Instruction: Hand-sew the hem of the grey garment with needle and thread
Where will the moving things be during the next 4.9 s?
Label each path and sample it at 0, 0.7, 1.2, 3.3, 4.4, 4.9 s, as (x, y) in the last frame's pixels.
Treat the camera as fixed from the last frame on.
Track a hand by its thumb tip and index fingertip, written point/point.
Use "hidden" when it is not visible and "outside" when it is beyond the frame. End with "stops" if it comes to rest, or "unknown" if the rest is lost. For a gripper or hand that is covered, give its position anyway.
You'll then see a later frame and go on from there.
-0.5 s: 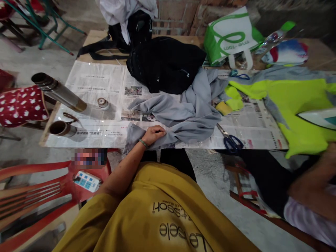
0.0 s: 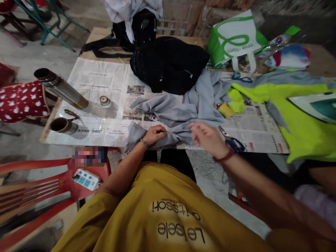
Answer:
sewing needle with thread: hidden (167, 138) (167, 138) (167, 134) (181, 133) (168, 128)

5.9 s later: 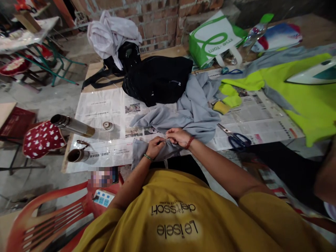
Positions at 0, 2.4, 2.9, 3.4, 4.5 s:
sewing needle with thread: (166, 137) hidden hidden (188, 117) hidden
left hand: (165, 142)/(165, 142) (165, 143)/(166, 143) (165, 143)/(166, 144) (165, 143)/(166, 144) (140, 151)/(141, 149)

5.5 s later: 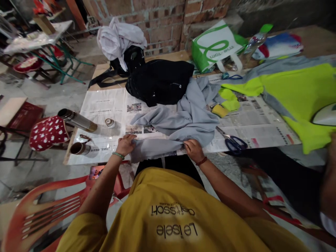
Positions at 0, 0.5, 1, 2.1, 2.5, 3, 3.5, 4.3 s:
sewing needle with thread: hidden hidden hidden (171, 145) (168, 145) (166, 140) (166, 139) (165, 144)
left hand: (132, 144)/(136, 138) (166, 143)/(169, 138) (165, 147)/(165, 148) (164, 148)/(166, 149) (166, 148)/(166, 149) (165, 147)/(166, 146) (164, 146)/(165, 145) (163, 144)/(164, 144)
right hand: (185, 144)/(182, 143) (185, 144)/(182, 143) (185, 145)/(182, 144) (174, 146)/(171, 147) (173, 146)/(169, 147) (165, 138)/(165, 139) (165, 138)/(167, 141) (169, 138)/(171, 141)

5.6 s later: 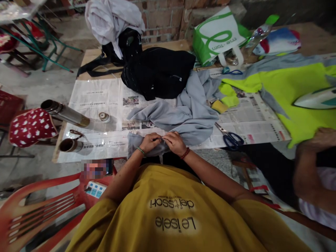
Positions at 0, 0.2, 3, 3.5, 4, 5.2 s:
sewing needle with thread: (162, 138) (161, 137) hidden (176, 146) hidden (163, 141)

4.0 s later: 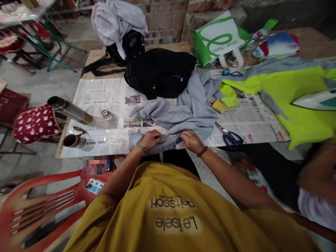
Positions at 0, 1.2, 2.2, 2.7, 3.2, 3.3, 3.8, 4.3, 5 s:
sewing needle with thread: hidden (164, 139) (163, 137) (176, 135) (166, 138) (167, 138) (170, 137) (186, 139) (162, 135)
right hand: (183, 137)/(179, 138) (164, 142)/(163, 144) (164, 139)/(162, 142) (178, 135)/(177, 137) (169, 140)/(167, 140) (169, 140)/(168, 141) (172, 136)/(171, 139) (187, 139)/(186, 141) (162, 135)/(162, 138)

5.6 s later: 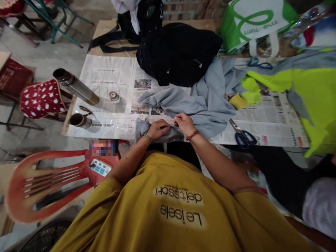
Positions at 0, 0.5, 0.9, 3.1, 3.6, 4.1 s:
sewing needle with thread: (173, 122) (171, 124) (175, 111) hidden hidden hidden
right hand: (174, 119)/(173, 119) (171, 121)/(171, 122) (175, 106)/(178, 108) unknown

